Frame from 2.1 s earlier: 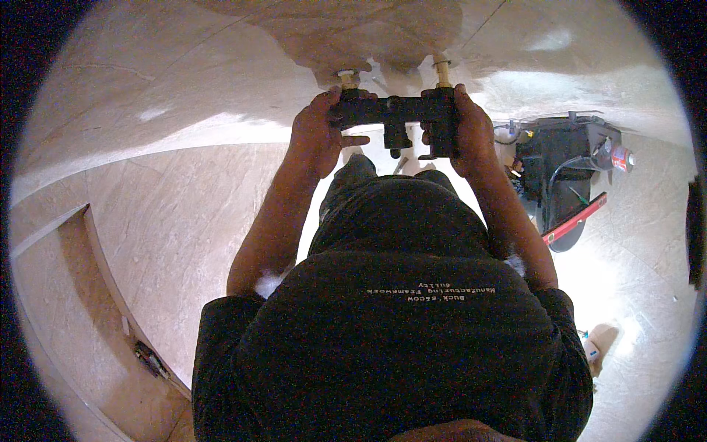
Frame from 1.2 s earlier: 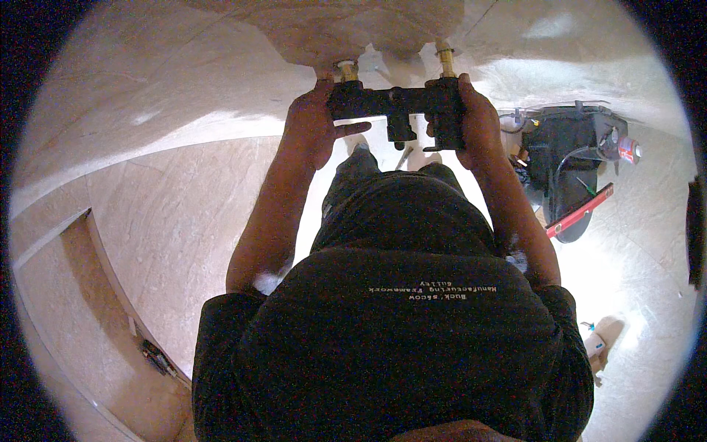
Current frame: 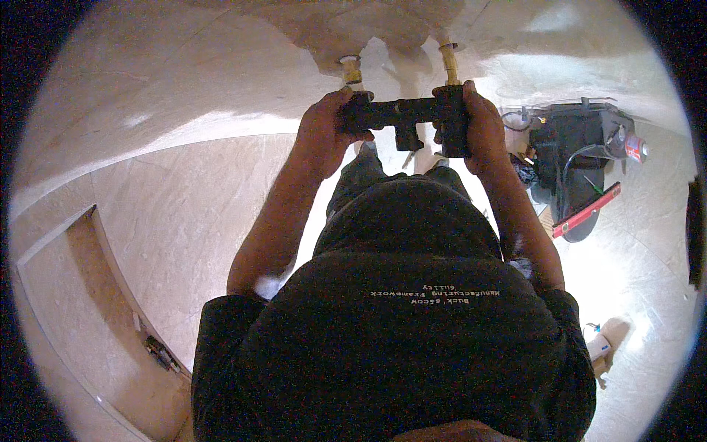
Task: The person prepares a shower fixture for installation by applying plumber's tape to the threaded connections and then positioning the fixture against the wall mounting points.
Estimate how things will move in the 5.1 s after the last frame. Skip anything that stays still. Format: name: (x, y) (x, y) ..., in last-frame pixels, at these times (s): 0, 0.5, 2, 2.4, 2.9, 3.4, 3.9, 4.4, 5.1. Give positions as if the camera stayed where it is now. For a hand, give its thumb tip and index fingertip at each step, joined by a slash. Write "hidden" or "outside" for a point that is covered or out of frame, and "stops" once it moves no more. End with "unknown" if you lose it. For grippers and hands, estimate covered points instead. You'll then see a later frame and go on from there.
black shower mixer faucet: (404, 113) (416, 144) (389, 269) (381, 272) (367, 292) (365, 287) (360, 305) (365, 293) (368, 290)
brass threaded connector with tape: (450, 64) (498, 129) (428, 243) (427, 246) (429, 273) (431, 275) hidden hidden (433, 287)
left hand: (368, 118)/(366, 92) (389, 151)/(384, 116) (369, 250)/(365, 249) (423, 238)/(424, 225) (441, 271)/(443, 262) (445, 275)/(448, 264) (484, 277)/(434, 290) (490, 268)/(445, 276) (446, 292)/(457, 286)
right hand: (467, 83)/(435, 97) (477, 140)/(462, 123) (425, 262)/(411, 252) (422, 267)/(408, 251) (418, 284)/(402, 268) (419, 287)/(403, 264) (421, 299)/(402, 279) (407, 291)/(395, 266) (411, 290)/(398, 268)

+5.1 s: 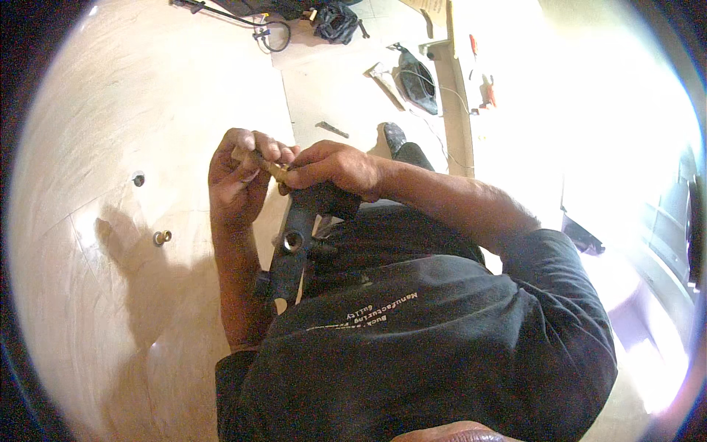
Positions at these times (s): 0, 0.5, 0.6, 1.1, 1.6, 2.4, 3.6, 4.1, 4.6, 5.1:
black shower mixer faucet: (296, 234) (293, 216) (287, 203) (277, 207) (269, 204) (267, 219) (262, 223) (268, 218) (265, 210) (260, 165)
brass threaded connector with tape: (265, 166) (250, 138) (251, 127) (241, 124) (219, 129) (216, 141) (213, 143) (239, 137) (254, 121) (280, 84)
left hand: (251, 157)/(253, 140) (237, 121)/(250, 100) (239, 112)/(246, 99) (241, 102)/(233, 105) (216, 116)/(219, 95) (216, 138)/(203, 120) (177, 145)/(205, 124) (215, 131)/(232, 112) (184, 171)/(193, 152) (273, 201)/(294, 172)
right hand: (288, 186)/(284, 196) (280, 146)/(278, 163) (278, 135)/(275, 152) (276, 151)/(268, 147) (274, 145)/(262, 146) (266, 163)/(260, 163) (270, 180)/(260, 165) (240, 112)/(252, 146) (263, 117)/(263, 151) (292, 85)/(281, 114)

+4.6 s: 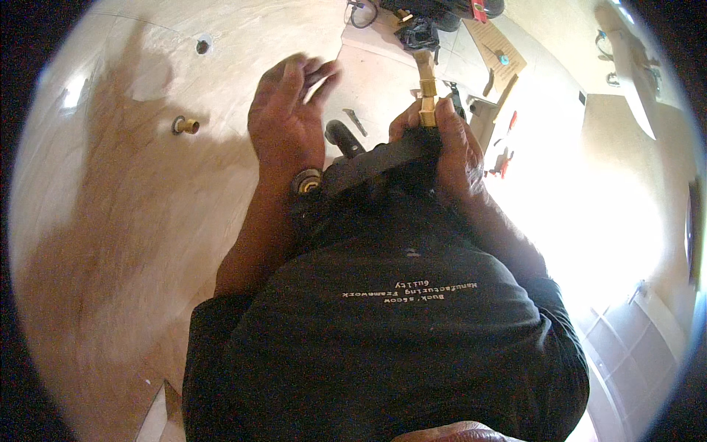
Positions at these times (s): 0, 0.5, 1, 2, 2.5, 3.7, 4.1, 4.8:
black shower mixer faucet: (372, 168) (375, 123) (409, 58) (413, 52) (379, 81) (365, 89) (371, 96) (377, 103)
brass threaded connector with tape: (426, 91) (455, 81) (529, 31) (551, 54) (514, 109) (454, 74) (441, 56) (419, 45)
left hand: (301, 72)/(314, 62) (378, 164)/(383, 148) (400, 82)/(431, 63) (419, 60)/(449, 84) (412, 97)/(414, 101) (404, 91)/(409, 123) (407, 91)/(422, 110) (441, 129)/(424, 135)
right hand: (445, 97)/(406, 118) (469, 92)/(427, 98) (539, 53)/(488, 42) (558, 67)/(521, 46) (508, 118)/(512, 83) (456, 90)/(447, 39) (436, 69)/(427, 44) (412, 70)/(409, 51)

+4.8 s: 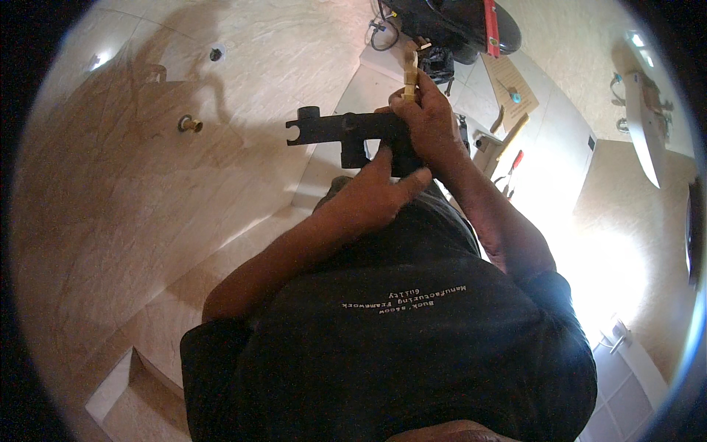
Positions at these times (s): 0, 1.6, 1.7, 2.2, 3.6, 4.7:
black shower mixer faucet: (360, 128) (370, 205) (369, 207) (323, 203) (334, 197) (365, 191)
brass threaded connector with tape: (410, 75) (387, 119) (386, 121) (328, 119) (327, 117) (379, 111)
left hand: (415, 159)/(404, 164) (382, 118)/(386, 106) (381, 118)/(385, 108) (307, 103)/(330, 92) (317, 112)/(330, 76) (374, 108)/(398, 116)
right hand: (399, 99)/(402, 80) (399, 157)/(399, 160) (398, 157)/(398, 161) (342, 162)/(353, 159) (369, 150)/(360, 148) (407, 149)/(402, 141)

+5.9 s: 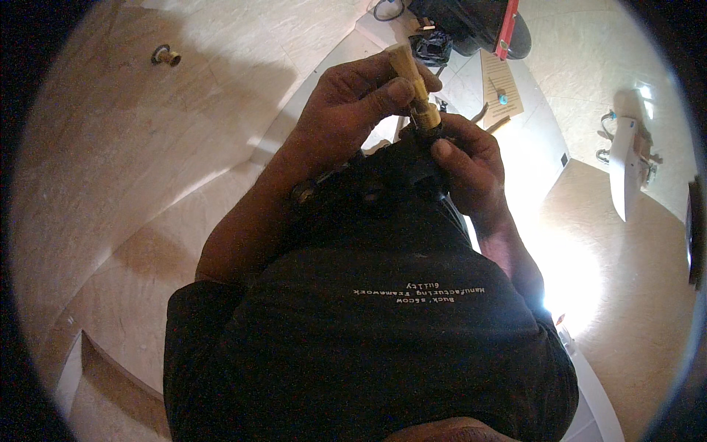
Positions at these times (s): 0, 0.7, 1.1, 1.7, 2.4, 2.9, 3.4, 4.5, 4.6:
black shower mixer faucet: (376, 177) (375, 173) (375, 167) (372, 168) (364, 173) (368, 183) (373, 197) (377, 207) (375, 207)
brass threaded connector with tape: (415, 88) (416, 88) (416, 77) (410, 82) (420, 91) (413, 90) (421, 107) (412, 93) (407, 95)
left hand: (408, 81)/(423, 84) (418, 86)/(425, 90) (414, 71)/(425, 80) (409, 77)/(418, 85) (421, 92)/(425, 100) (410, 90)/(430, 88) (413, 101)/(434, 105) (401, 83)/(425, 90) (400, 88)/(422, 94)
right hand: (439, 145)/(420, 124) (438, 137)/(419, 119) (439, 130)/(419, 114) (434, 129)/(417, 114) (430, 140)/(417, 128) (434, 156)/(419, 130) (449, 163)/(430, 138) (434, 144)/(433, 141) (440, 144)/(436, 143)

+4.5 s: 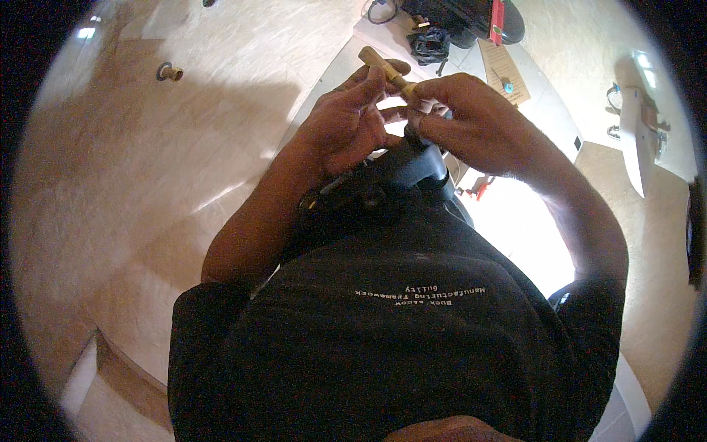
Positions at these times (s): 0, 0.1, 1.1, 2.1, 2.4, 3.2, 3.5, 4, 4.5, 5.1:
black shower mixer faucet: (373, 186) (373, 188) (378, 188) (366, 174) (364, 172) (363, 175) (365, 177) (370, 184) (373, 187) (368, 163)
brass threaded connector with tape: (391, 75) (388, 79) (397, 84) (392, 78) (391, 79) (388, 75) (388, 77) (398, 84) (392, 84) (363, 63)
left hand: (377, 65)/(405, 71) (378, 72)/(404, 77) (411, 96)/(418, 93) (382, 75)/(402, 80) (379, 75)/(400, 82) (372, 68)/(398, 70) (374, 71)/(397, 69) (386, 78)/(407, 78) (377, 76)/(402, 77) (333, 54)/(373, 51)
right hand: (416, 115)/(417, 116) (421, 114)/(420, 117) (416, 111)/(414, 106) (419, 104)/(427, 88) (419, 102)/(425, 90) (430, 109)/(431, 99) (431, 113)/(429, 106) (430, 113)/(433, 105) (437, 123)/(436, 117) (412, 126)/(406, 108)

